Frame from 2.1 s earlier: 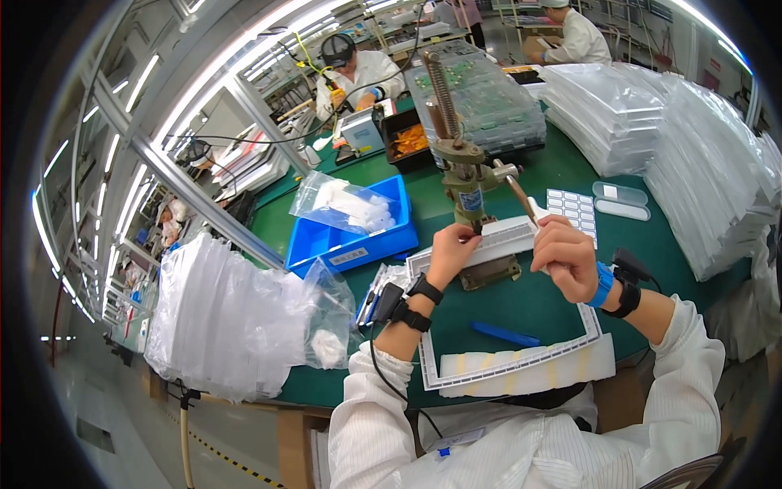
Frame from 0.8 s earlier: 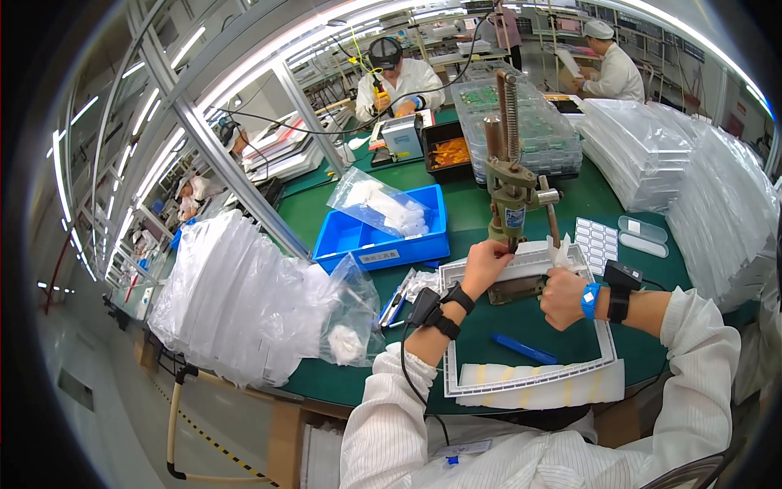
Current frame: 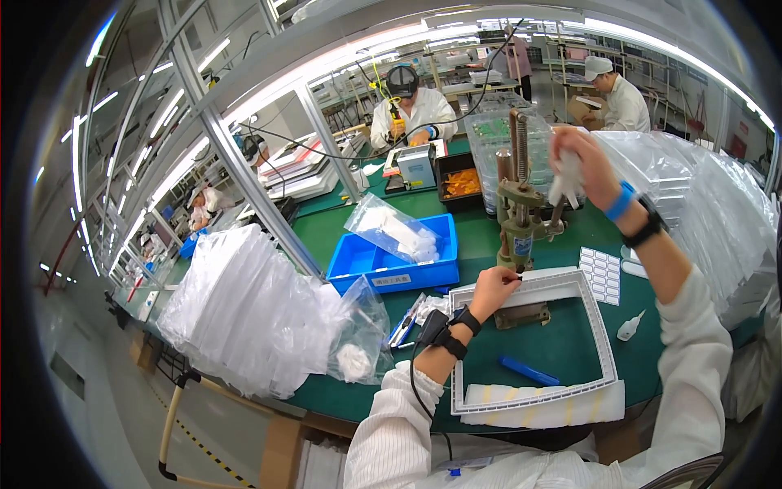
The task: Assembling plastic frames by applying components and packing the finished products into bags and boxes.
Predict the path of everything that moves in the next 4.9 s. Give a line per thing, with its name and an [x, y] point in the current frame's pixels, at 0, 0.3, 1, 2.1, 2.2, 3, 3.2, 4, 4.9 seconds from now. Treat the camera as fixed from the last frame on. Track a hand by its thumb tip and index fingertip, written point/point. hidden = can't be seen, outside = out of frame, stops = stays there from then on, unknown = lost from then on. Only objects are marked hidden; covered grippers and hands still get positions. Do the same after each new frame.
white rectangular plastic frame: [533, 341] [535, 343] [530, 347] [527, 363] [528, 361] [527, 358] [523, 357] [527, 358] [529, 359]
hand press lever with cloth-wrapped grip: [563, 189] [546, 184] [543, 181] [543, 181] [543, 181] [543, 181] [543, 181] [572, 218] [562, 266]
left hand: [519, 282]/[513, 278] [521, 286]/[517, 281] [509, 278]/[504, 275] [475, 317]/[472, 312] [482, 308]/[479, 303] [520, 282]/[514, 276] [515, 285]/[510, 280] [520, 283]/[513, 279] [515, 286]/[506, 282]
right hand: [561, 146]/[557, 157] [528, 124]/[523, 136] [593, 326]/[603, 317] [542, 290]/[531, 278] [545, 289]/[535, 278] [565, 274]/[556, 268] [560, 175]/[557, 170] [590, 188]/[579, 199] [561, 341]/[564, 338]

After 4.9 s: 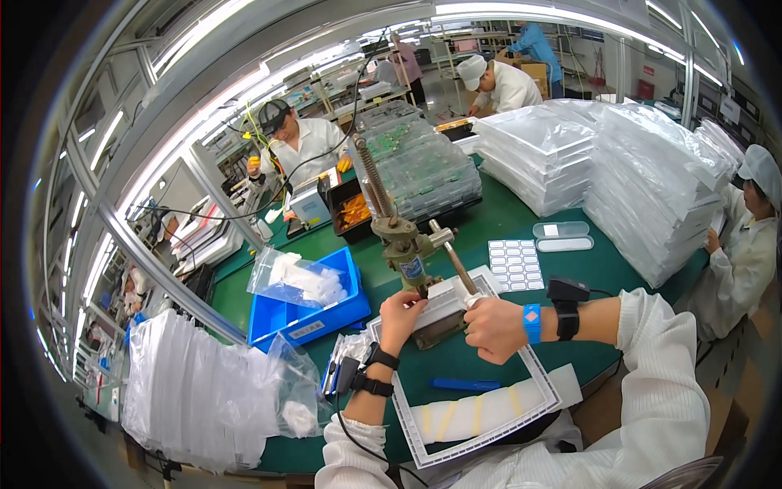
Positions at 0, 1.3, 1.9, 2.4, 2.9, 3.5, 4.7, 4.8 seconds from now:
hand press lever with cloth-wrapped grip: [462, 271] [423, 194] [426, 202] [426, 202] [426, 202] [426, 202] [434, 207] [435, 210]
left hand: [425, 302]/[416, 299] [423, 300]/[419, 297] [422, 294]/[417, 288] [383, 343]/[381, 341] [379, 372]/[378, 370] [424, 300]/[418, 293] stops
right hand: [485, 345]/[488, 341] [380, 132]/[373, 148] [516, 343]/[532, 325] [512, 305]/[514, 300] [444, 300]/[433, 292] [429, 164]/[424, 157] [413, 169]/[413, 160] [414, 175]/[414, 164]

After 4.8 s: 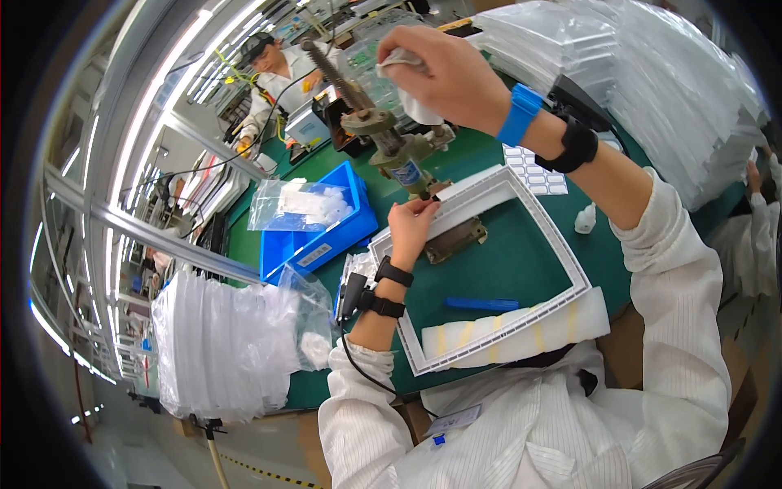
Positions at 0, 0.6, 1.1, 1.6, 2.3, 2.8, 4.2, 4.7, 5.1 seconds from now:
hand press lever with cloth-wrapped grip: [422, 103] [445, 135] [444, 147] [476, 174] [482, 172] [487, 178] [423, 111] stops
small black punch pin: [435, 199] [433, 202] [429, 204] [440, 201] [439, 199] [441, 200] [366, 341] [374, 327] [374, 327]
small white glue bottle: [585, 219] [585, 219] [585, 219] [585, 219] [585, 219] [585, 219] [585, 219] [594, 215] [572, 321]
left hand: [437, 202]/[432, 204] [436, 206]/[428, 204] [434, 207]/[428, 205] [442, 206]/[436, 202] [444, 204]/[438, 198] [440, 206]/[434, 202] [374, 331]/[369, 328] [489, 350]/[484, 336] [485, 347]/[480, 338]
right hand: [391, 66]/[389, 55] [431, 124]/[428, 110] [461, 150]/[454, 139] [510, 230]/[500, 229] [523, 252]/[525, 241] [493, 253]/[502, 245] [642, 188]/[635, 168] [595, 229]/[595, 213] [583, 334]/[574, 302]

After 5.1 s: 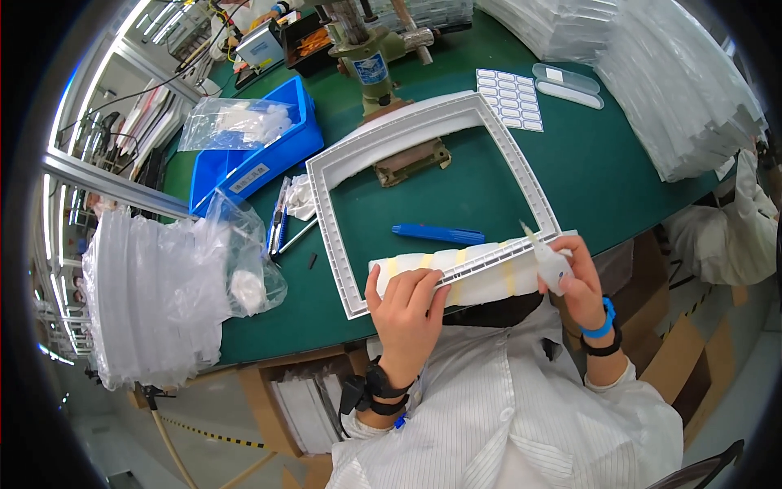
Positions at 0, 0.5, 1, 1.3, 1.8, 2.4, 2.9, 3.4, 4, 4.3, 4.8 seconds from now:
white rectangular plastic frame: [431, 200] [427, 203] [429, 203] [428, 204] [433, 207] [430, 216] [427, 213] [426, 203] [426, 205] [425, 203] [430, 219]
small white glue bottle: [550, 263] [532, 281] [529, 280] [523, 284] [584, 251] [583, 255] [552, 282] [527, 291] [510, 310] [520, 300] [599, 254]
left hand: [442, 288]/[438, 277] [448, 287]/[440, 275] [450, 287]/[442, 276] [448, 288]/[441, 276] [411, 302]/[423, 282] [326, 233]/[340, 224] [443, 317]/[437, 297] [449, 298]/[440, 285] [449, 299]/[440, 284] [438, 300]/[442, 284] [365, 305]/[372, 294]
right hand: [559, 280]/[549, 244] [533, 292]/[526, 266] [527, 293]/[523, 267] [523, 297]/[518, 270] [592, 262]/[578, 237] [596, 261]/[579, 236] [562, 287]/[551, 265] [527, 298]/[524, 273] [511, 319]/[513, 293] [521, 312]/[522, 282] [609, 262]/[593, 238]

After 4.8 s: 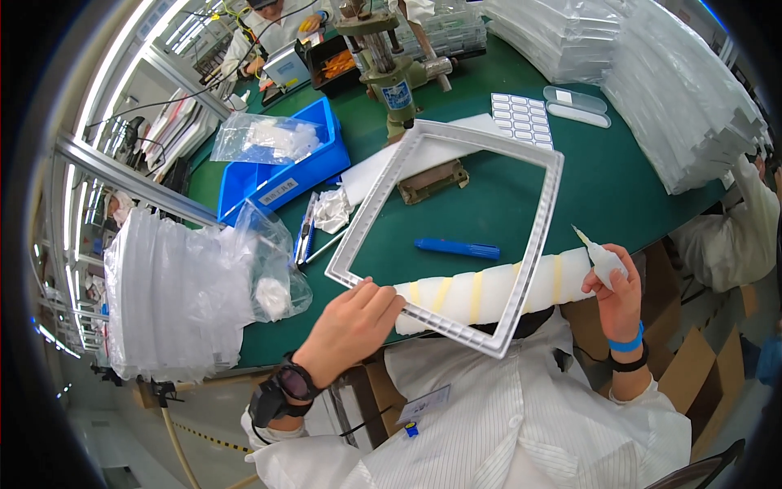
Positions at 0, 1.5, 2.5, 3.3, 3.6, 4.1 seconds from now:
white rectangular plastic frame: [448, 233] [434, 224] [452, 237] [440, 224] stops
small white glue bottle: [604, 262] [536, 293] [616, 254] [543, 301] [540, 305] [533, 308]
left hand: [387, 311]/[394, 301] [456, 306]/[454, 291] [382, 300]/[389, 288] [462, 318]/[454, 304] stops
right hand: [615, 270]/[599, 249] [532, 302]/[530, 279] [630, 260]/[612, 239] [548, 309]/[540, 287] [540, 316]/[535, 292] [532, 319]/[528, 293]

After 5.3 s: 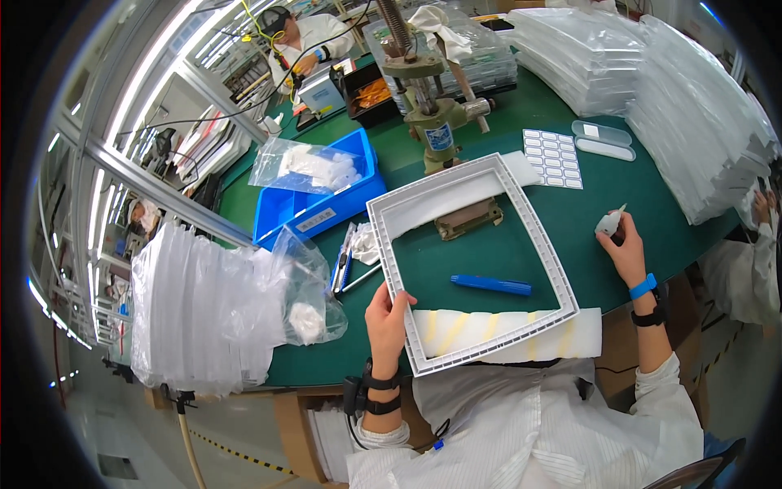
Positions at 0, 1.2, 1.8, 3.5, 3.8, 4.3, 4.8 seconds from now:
white rectangular plastic frame: [470, 263] [469, 271] [469, 271] [524, 327] [626, 323] [628, 352] [650, 386]
clear plastic bag: [303, 289] [447, 412] [488, 376] [491, 404] [538, 367] [545, 358] [575, 411]
left hand: [404, 292]/[405, 280] outside/[384, 483] [396, 366]/[401, 376] [423, 375]/[409, 356] [479, 335]/[482, 304] [453, 341]/[465, 303] [490, 406]/[506, 330]
right hand: [602, 233]/[613, 215] [520, 467]/[520, 461] [583, 322]/[583, 320] [629, 422]/[646, 395] [664, 457]/[679, 443] [691, 433]/[682, 423] [697, 431]/[683, 412]

